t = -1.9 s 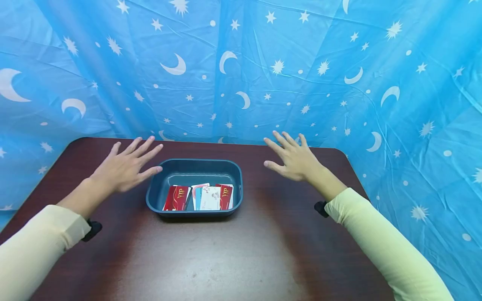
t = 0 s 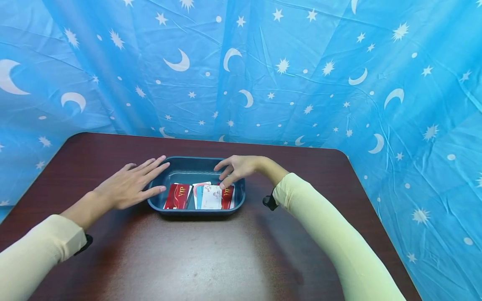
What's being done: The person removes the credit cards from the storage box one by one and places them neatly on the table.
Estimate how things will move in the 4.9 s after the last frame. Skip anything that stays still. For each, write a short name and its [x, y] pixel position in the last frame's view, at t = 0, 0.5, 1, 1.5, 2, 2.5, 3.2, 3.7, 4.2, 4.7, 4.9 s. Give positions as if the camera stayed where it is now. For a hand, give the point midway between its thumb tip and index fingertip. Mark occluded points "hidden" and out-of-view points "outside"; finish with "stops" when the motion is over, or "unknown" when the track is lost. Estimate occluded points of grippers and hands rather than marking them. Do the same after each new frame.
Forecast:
white card with floral print: [212, 197] [212, 197] [211, 198] [212, 198] [212, 197] [213, 196] [218, 195] [220, 174] [227, 150] [243, 139] [247, 142]
right hand: [211, 180] [208, 182] [202, 185] [203, 186] [202, 185] [202, 187] [209, 183] [216, 161] [230, 141] [247, 133] [251, 135]

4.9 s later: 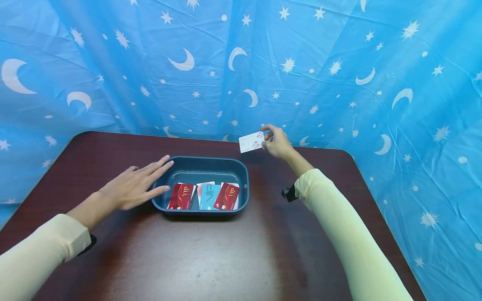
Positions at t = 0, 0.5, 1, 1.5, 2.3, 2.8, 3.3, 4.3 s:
white card with floral print: [252, 142] [259, 151] [261, 157] stops
right hand: [256, 135] [263, 145] [265, 152] [268, 156] [267, 156] [266, 157] [260, 150] [226, 160]

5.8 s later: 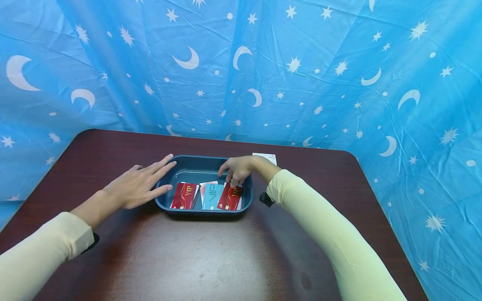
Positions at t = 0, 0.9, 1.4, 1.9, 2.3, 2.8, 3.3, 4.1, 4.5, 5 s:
red VIP card: [230, 196] [230, 197] [231, 197] [232, 197] [233, 197] [233, 182] [243, 159] [273, 142] [284, 147] [291, 153]
right hand: [219, 182] [218, 182] [220, 183] [222, 184] [224, 184] [228, 167] [240, 147] [275, 131] [286, 135] [294, 142]

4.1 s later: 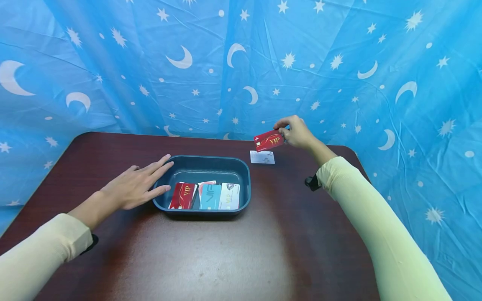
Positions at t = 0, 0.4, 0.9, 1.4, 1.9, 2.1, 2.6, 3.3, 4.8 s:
red VIP card: [269, 140] [281, 144] [288, 150] [290, 154] [290, 157] [290, 157] [288, 158] [288, 158] hidden
right hand: [271, 128] [282, 132] [291, 139] [293, 143] [293, 149] [293, 150] [289, 154] [289, 154] [225, 158]

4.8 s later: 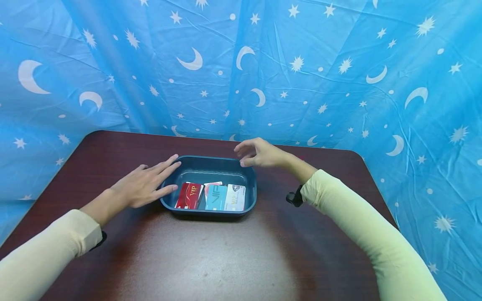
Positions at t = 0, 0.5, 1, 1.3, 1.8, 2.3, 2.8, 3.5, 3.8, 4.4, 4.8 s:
right hand: [233, 159] [230, 174] [227, 177] [225, 180] [222, 183] [221, 184] [220, 185] [218, 186] [216, 187] [219, 187] [222, 190]

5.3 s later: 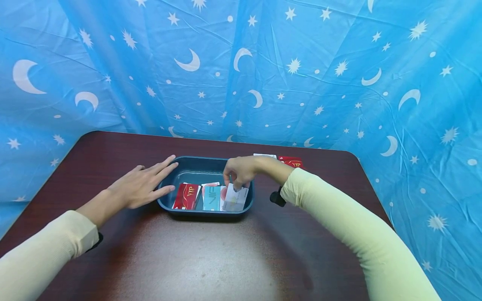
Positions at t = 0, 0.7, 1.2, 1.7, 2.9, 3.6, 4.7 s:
white card with gold lettering: [236, 197] [244, 177] [254, 157] [266, 156] [269, 174] stops
right hand: [227, 189] [244, 167] [257, 150] [269, 149] [273, 170] [271, 172] [266, 155]

